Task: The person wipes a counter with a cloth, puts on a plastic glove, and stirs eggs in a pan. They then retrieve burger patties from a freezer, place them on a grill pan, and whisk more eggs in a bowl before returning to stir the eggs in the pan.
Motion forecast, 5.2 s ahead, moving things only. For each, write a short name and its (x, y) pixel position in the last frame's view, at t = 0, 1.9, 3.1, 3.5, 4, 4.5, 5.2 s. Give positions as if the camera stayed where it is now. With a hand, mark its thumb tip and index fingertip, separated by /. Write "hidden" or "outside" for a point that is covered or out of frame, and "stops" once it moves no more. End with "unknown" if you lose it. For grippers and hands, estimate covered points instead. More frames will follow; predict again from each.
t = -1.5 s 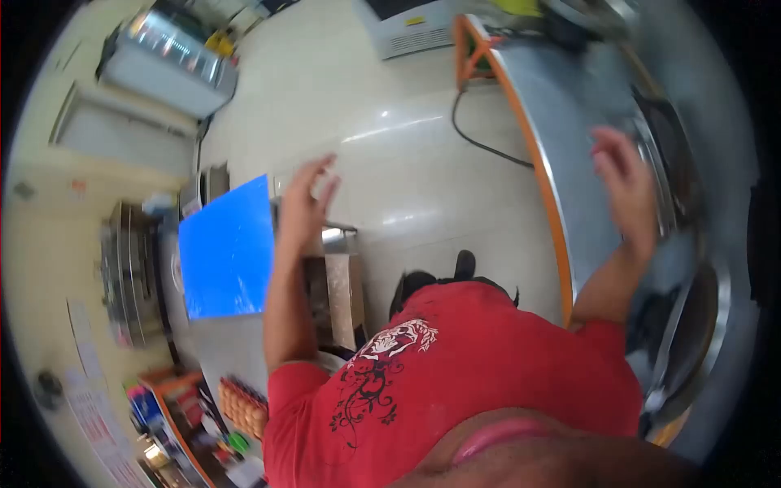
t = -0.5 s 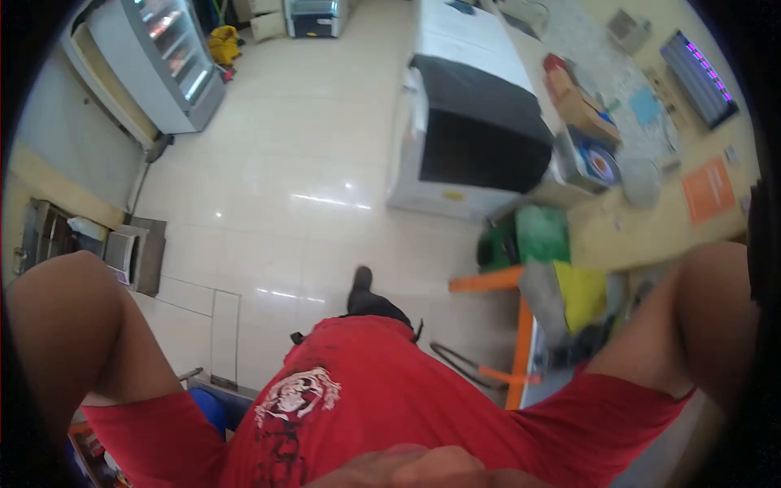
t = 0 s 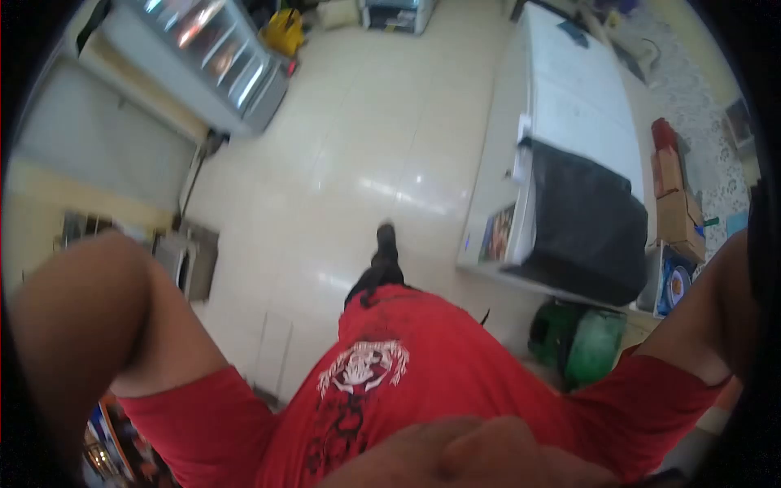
teal cleaning cloth: (574, 33) hidden (565, 26) (451, 39) (466, 25) (418, 25) (413, 170)
white chest freezer lid: (571, 51) (571, 51) (579, 35) (582, 22) (653, 58) (665, 68) (663, 77)
left hand: (564, 452)/(640, 476) outside outside outside outside (622, 23)/(626, 25) (581, 142)/(585, 152)

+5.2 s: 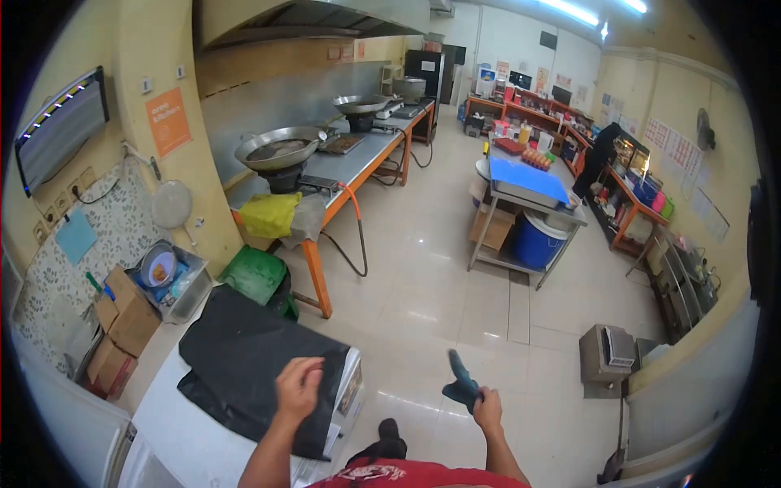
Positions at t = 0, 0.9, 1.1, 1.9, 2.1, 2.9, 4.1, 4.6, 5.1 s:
teal cleaning cloth: (463, 386) (439, 198) (399, 156) (352, 159) (365, 151) (426, 110) (414, 109) (421, 108) (461, 108)
left hand: (323, 370)/(322, 360) (432, 214)/(433, 207) (386, 162)/(386, 161) (358, 156)/(350, 158) (371, 149)/(364, 150) (425, 109)/(426, 111) (417, 108)/(414, 108) (423, 107)/(422, 108) (462, 107)/(461, 110)
right hand: (479, 397)/(479, 389) (440, 187)/(431, 183) (406, 148)/(401, 146) (439, 155)/(436, 157) (431, 145)/(428, 147) (451, 132)/(451, 133) (456, 117)/(455, 119) (452, 115)/(450, 116) (440, 113)/(439, 115)

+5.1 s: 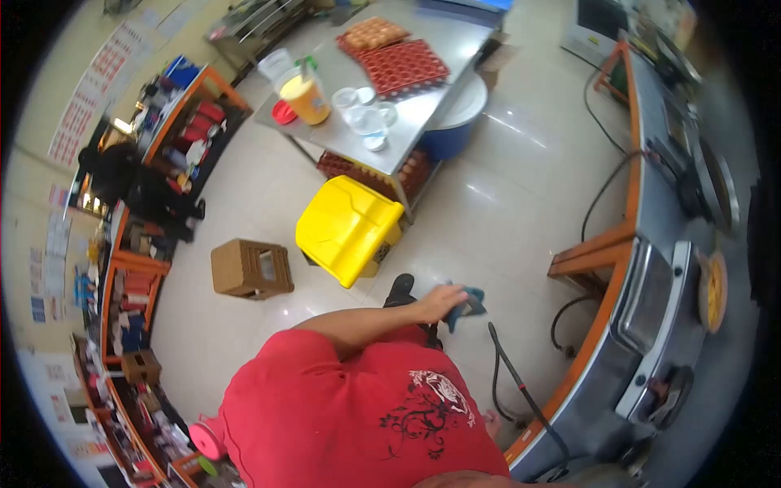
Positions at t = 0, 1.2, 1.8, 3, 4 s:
teal cleaning cloth: (464, 305) (306, 132) (363, 179) (466, 6) hidden
left hand: (467, 295)/(466, 300) (317, 135)/(311, 133) (355, 179)/(357, 182) outside/(454, 1) (556, 12)/(554, 14)
right hand: (484, 418)/(488, 411) (458, 357)/(463, 353) (464, 338)/(466, 335) (584, 179)/(582, 181) (605, 61)/(604, 63)

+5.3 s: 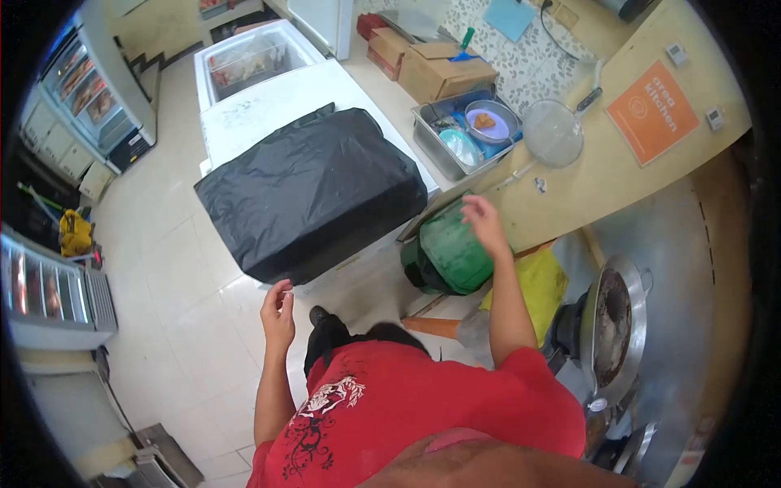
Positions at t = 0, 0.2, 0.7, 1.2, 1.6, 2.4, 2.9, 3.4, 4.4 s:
clear plastic glove: (464, 149) (464, 149) (459, 142) (388, 129) (297, 235) (166, 358) (126, 376) (115, 429) outside
left hand: (290, 295)/(289, 283) (273, 236)/(274, 224) (313, 162)/(311, 154) (381, 128)/(381, 130) (266, 236)/(269, 242) (149, 374)/(141, 370) (122, 401)/(125, 398) (118, 446)/(119, 444) outside
right hand: (465, 214)/(462, 203) (471, 164)/(470, 158) (461, 127)/(461, 127) (398, 110)/(397, 108) (277, 208)/(267, 200) (144, 338)/(147, 338) (112, 384)/(114, 375) (110, 445)/(111, 442) outside

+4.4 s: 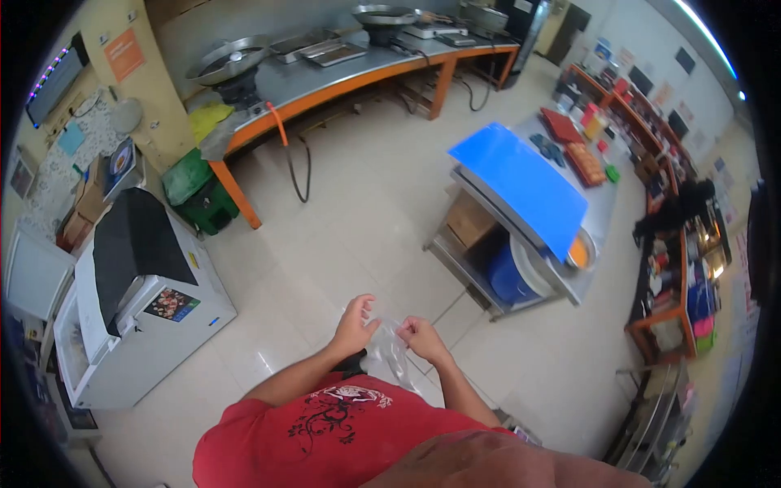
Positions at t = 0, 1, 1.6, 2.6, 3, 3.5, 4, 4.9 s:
clear plastic glove: (388, 351) (394, 101) (441, 68) (538, 58) (568, 63) (592, 70) (617, 91) (640, 109)
left hand: (381, 321)/(374, 306) (385, 99)/(385, 103) (443, 66)/(441, 71) (537, 57)/(536, 58) (566, 65)/(565, 65) (589, 72)/(589, 72) (612, 88)/(612, 89) (635, 108)/(635, 108)
right hand: (399, 331)/(402, 335) (402, 95)/(403, 99) (444, 71)/(442, 70) (543, 60)/(537, 62) (573, 63)/(568, 64) (596, 68)/(594, 69) (621, 93)/(620, 95) (642, 108)/(643, 110)

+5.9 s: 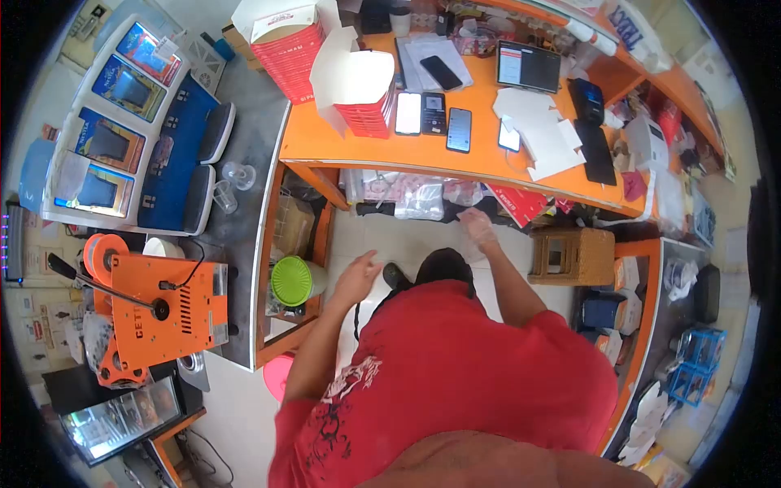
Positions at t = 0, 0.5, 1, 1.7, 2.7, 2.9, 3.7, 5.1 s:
clear plastic glove: (477, 227) (410, 221) (437, 272) (260, 400) (218, 452) (214, 457) outside outside
left hand: (379, 268)/(374, 255) (403, 400)/(404, 401) (421, 440)/(422, 437) (324, 477)/(322, 476) outside outside outside outside
right hand: (462, 222)/(461, 218) (407, 230)/(406, 230) (423, 285)/(423, 282) (264, 410)/(267, 408) (235, 445)/(234, 441) (219, 463)/(220, 460) outside outside

